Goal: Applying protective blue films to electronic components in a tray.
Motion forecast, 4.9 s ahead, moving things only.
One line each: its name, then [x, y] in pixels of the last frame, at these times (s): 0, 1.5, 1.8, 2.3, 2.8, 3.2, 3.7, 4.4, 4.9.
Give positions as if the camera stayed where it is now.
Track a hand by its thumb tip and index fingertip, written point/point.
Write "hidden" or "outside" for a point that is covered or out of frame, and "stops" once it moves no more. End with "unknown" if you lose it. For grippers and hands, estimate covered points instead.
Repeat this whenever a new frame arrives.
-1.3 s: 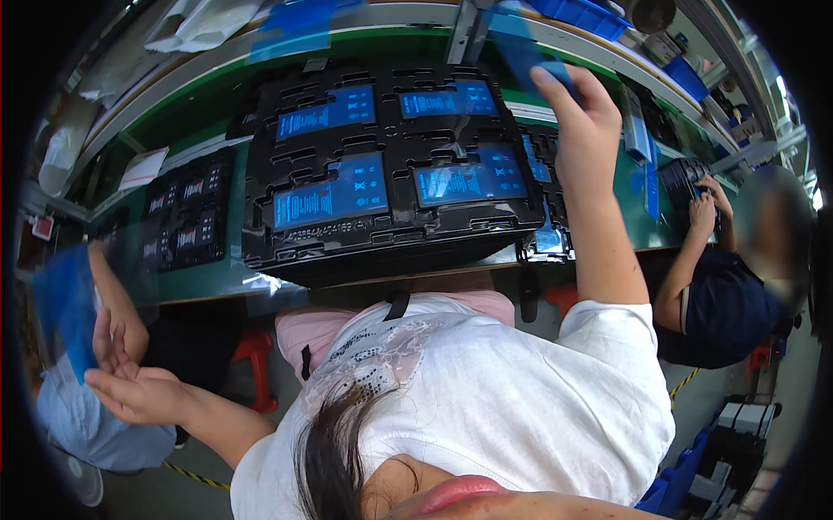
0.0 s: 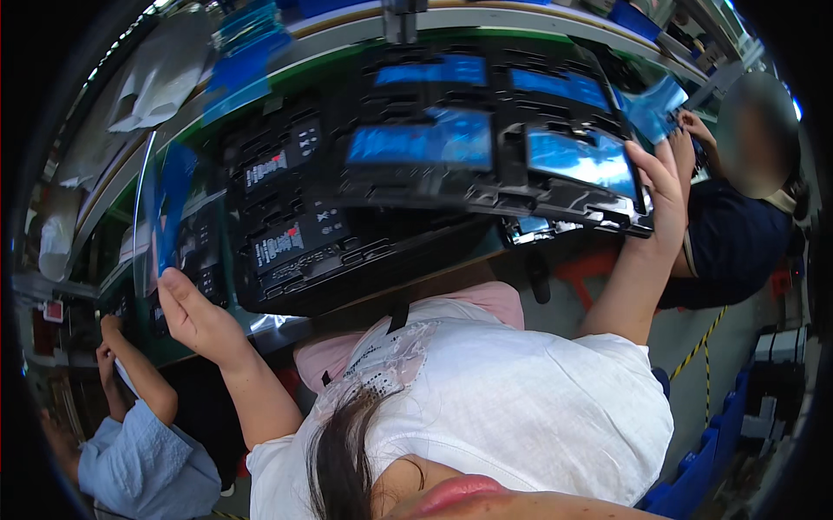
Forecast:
black plastic tray of four batteries: [501, 130] [539, 174] [535, 171] [533, 185] stops
clear film backing sheet: [169, 214] [256, 181] [251, 184] [246, 191] [245, 199] [232, 191] [236, 191] [235, 190] [243, 188]
blue protective film: [653, 107] [598, 200] [588, 200] [588, 203] [591, 173] [485, 85] [415, 177] stops
left hand: [164, 273]/[179, 253] [217, 233]/[223, 194] [215, 234]/[221, 197] [216, 235]/[226, 199] [213, 242]/[221, 217] [209, 250]/[219, 232] [219, 245]/[225, 225] [218, 245]/[230, 231] [219, 247]/[230, 236]
right hand: [633, 145]/[636, 109] [592, 201]/[624, 191] [583, 204]/[616, 192] [581, 205]/[613, 190] [593, 193]/[609, 182] [520, 108]/[516, 101] [427, 163]/[441, 155] [430, 168]/[443, 156] [430, 166]/[440, 148]

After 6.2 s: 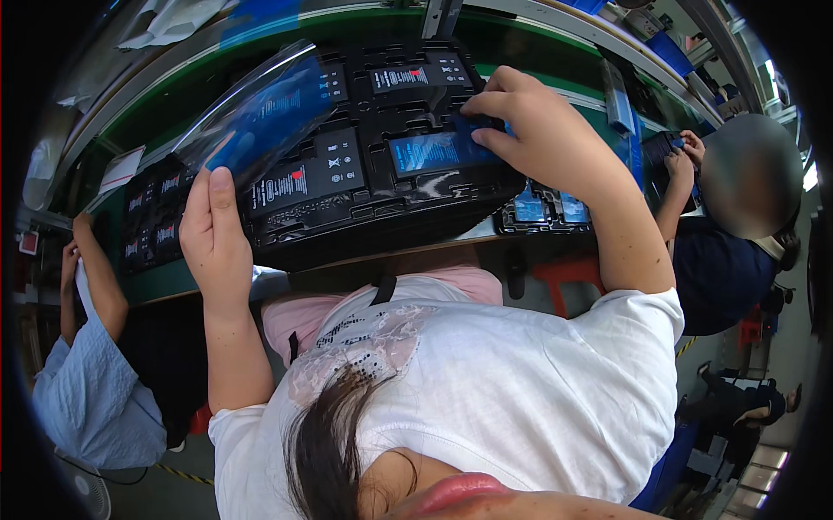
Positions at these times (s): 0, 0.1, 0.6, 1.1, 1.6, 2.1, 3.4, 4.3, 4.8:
clear film backing sheet: [254, 117] [255, 117] [265, 118] [262, 117] [259, 118] [259, 118] [206, 169] [168, 273] [163, 274]
blue protective film: [442, 147] [443, 147] [444, 238] [458, 134] [452, 145] [449, 147] [443, 150] stops
blue protective film: hidden hidden hidden hidden hidden hidden [221, 150] [314, 148] [314, 156]
left hand: [222, 169]/[235, 163] [220, 169]/[232, 162] [230, 172]/[242, 165] [229, 170]/[233, 158] [220, 169]/[229, 154] [224, 167]/[234, 157] [164, 202]/[191, 203] [80, 355]/[89, 280] [91, 337]/[99, 278]
right hand: [487, 129]/[479, 108] [489, 132]/[485, 119] [511, 198]/[505, 186] [480, 108]/[487, 97] [475, 121]/[484, 115] [473, 125]/[483, 117] [265, 122]/[239, 89] [330, 125]/[350, 135] [327, 138]/[345, 142]

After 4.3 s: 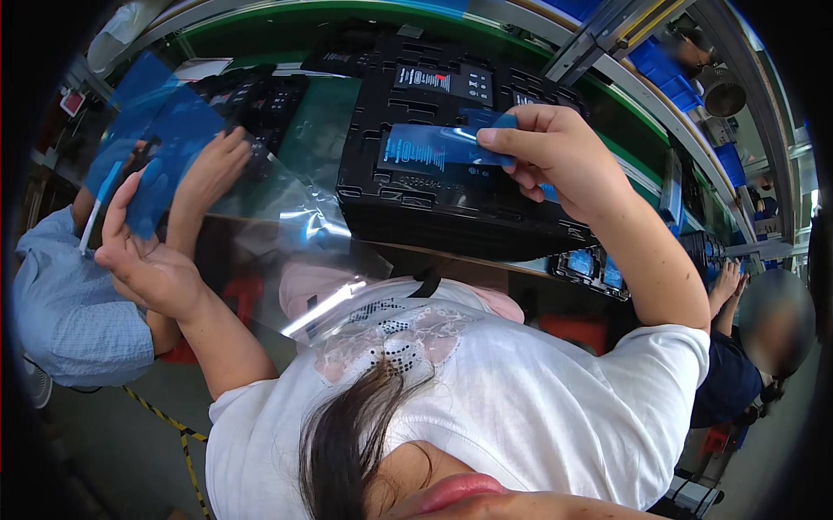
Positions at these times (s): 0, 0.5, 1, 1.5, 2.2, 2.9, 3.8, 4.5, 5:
clear film backing sheet: [234, 201] [227, 200] [234, 202] [233, 204] [309, 201] [325, 199] [256, 216] stops
blue protective film: [449, 143] [441, 149] [442, 149] [443, 153] [442, 163] stops
blue protective film: hidden hidden hidden hidden hidden [330, 175] [437, 79] stops
left hand: [90, 261]/[129, 173] [111, 243]/[143, 174] [110, 244]/[144, 175] [111, 259]/[142, 181] [249, 218]/[246, 171] [221, 190]/[251, 206] [131, 237]/[177, 188] stops
right hand: [485, 134]/[496, 151] [473, 142]/[484, 153] [472, 144]/[480, 154] [472, 151]/[485, 160] [340, 209]/[338, 78] [385, 143]/[411, 129] [457, 73]/[469, 67] [459, 72]/[473, 66] [458, 68]/[473, 74]

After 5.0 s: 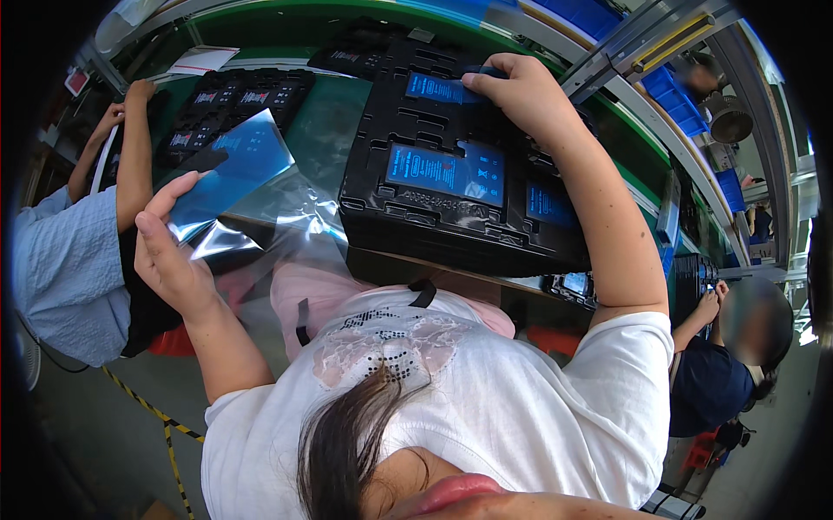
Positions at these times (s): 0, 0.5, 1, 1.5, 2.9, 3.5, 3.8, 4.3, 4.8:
clear film backing sheet: [260, 212] [264, 212] [263, 209] [262, 209] [321, 243] [335, 200] [310, 181] [322, 166] [331, 160]
blue protective film: [445, 87] [355, 142] [461, 65] [447, 87] [456, 93] stops
blue protective film: [237, 169] [239, 168] [240, 168] [242, 170] [297, 209] [384, 105] [526, 42] [492, 30] [482, 30]
left hand: [135, 220]/[183, 177] [139, 217]/[187, 177] [138, 216]/[187, 175] [143, 212]/[191, 173] [193, 219]/[258, 149] [258, 219]/[257, 230] [295, 170]/[282, 176] [305, 120]/[298, 110] [319, 129]/[300, 128]
right hand: [465, 78]/[479, 84] [421, 175]/[412, 165] [486, 63]/[496, 65] [470, 80]/[482, 79] [351, 280]/[323, 160] [434, 109]/[421, 117] [549, 28]/[520, 26] [529, 30]/[504, 39] [507, 36]/[489, 51]

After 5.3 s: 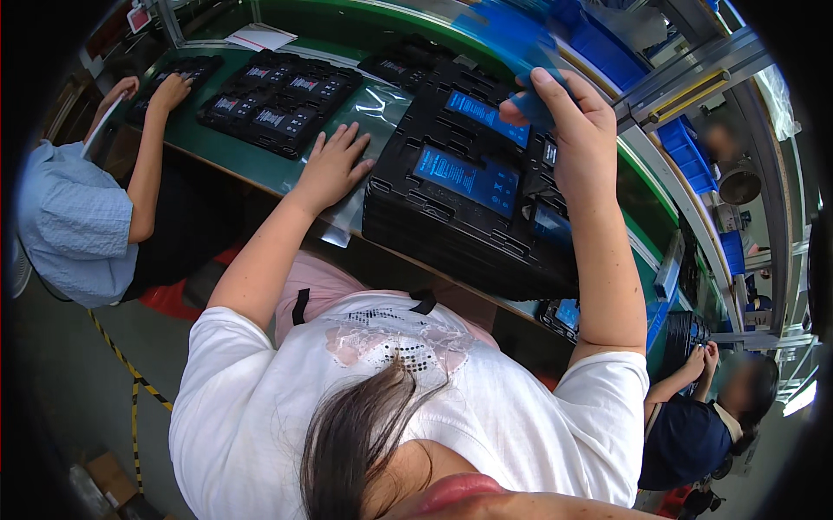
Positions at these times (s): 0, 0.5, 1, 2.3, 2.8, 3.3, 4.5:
black plastic tray of four batteries: [523, 165] [523, 165] [523, 165] [523, 165] [523, 165] [523, 165] [571, 205]
clear film backing sheet: [358, 159] [359, 139] stops
blue protective film: [552, 226] [552, 226] [552, 226] [552, 226] [552, 226] [552, 226] [614, 267]
blue protective film: [467, 178] [467, 178] [467, 178] [467, 178] [467, 178] [467, 178] [518, 183]
blue protective film: [487, 117] [487, 117] [487, 117] [487, 117] [487, 117] [487, 117] [574, 142]
blue protective film: [523, 68] [452, 97] [554, 123] [562, 162] [561, 163] [558, 162] [639, 205]
left hand: [367, 164]/[366, 137] [424, 77]/[442, 109] [493, 192]/[499, 136] [472, 213]/[486, 175] [475, 216]/[483, 177] [472, 211]/[485, 175] [475, 203]/[495, 160]
right hand: [543, 72]/[524, 85] [479, 133]/[464, 96] [581, 136]/[577, 135] [569, 162]/[580, 166] [569, 164]/[581, 161] [568, 163]/[584, 160] [670, 260]/[663, 250]

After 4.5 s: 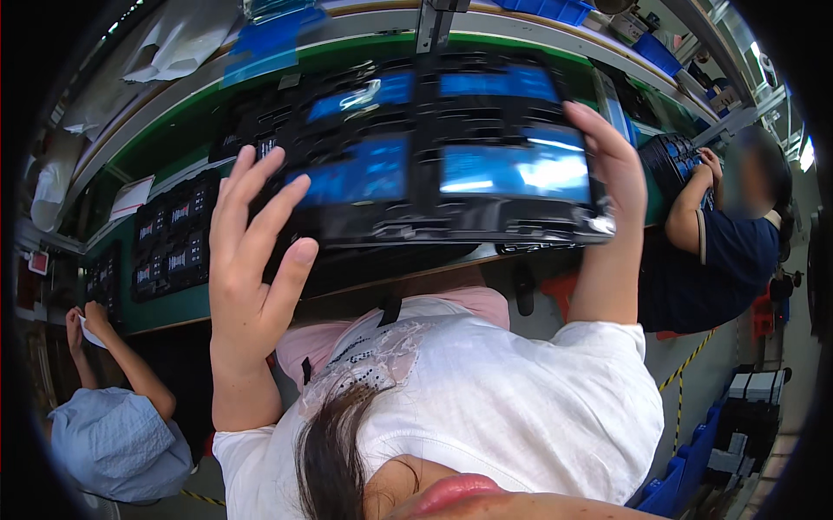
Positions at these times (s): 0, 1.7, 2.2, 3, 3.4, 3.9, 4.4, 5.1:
black plastic tray of four batteries: [427, 143] [526, 234] stops
blue protective film: [515, 166] [575, 207] hidden hidden hidden hidden hidden hidden
blue protective film: [351, 173] [533, 210] hidden hidden hidden hidden hidden hidden
blue protective film: [362, 95] [516, 144] hidden hidden hidden hidden hidden hidden
blue protective film: [501, 83] [555, 148] hidden hidden hidden hidden hidden hidden
clear backing sheet with blue films: hidden hidden [275, 43] [260, 180] [267, 206] [197, 288] [203, 290] [190, 289]
blue protective film: hidden hidden hidden hidden [278, 224] [304, 168] [311, 200] [300, 199]
left hand: [311, 237]/[303, 182] [345, 240]/[340, 191] [353, 242]/[341, 194] [260, 200]/[194, 162] [259, 253]/[256, 229] [111, 344]/[150, 271] [115, 334]/[154, 269] [104, 326]/[145, 265]
right hand: [578, 111]/[563, 106] [550, 113]/[554, 125] [280, 49]/[306, 53] [311, 197]/[290, 94] [320, 201]/[302, 186] [320, 157]/[337, 152] [316, 184]/[335, 165] [307, 181]/[327, 164]

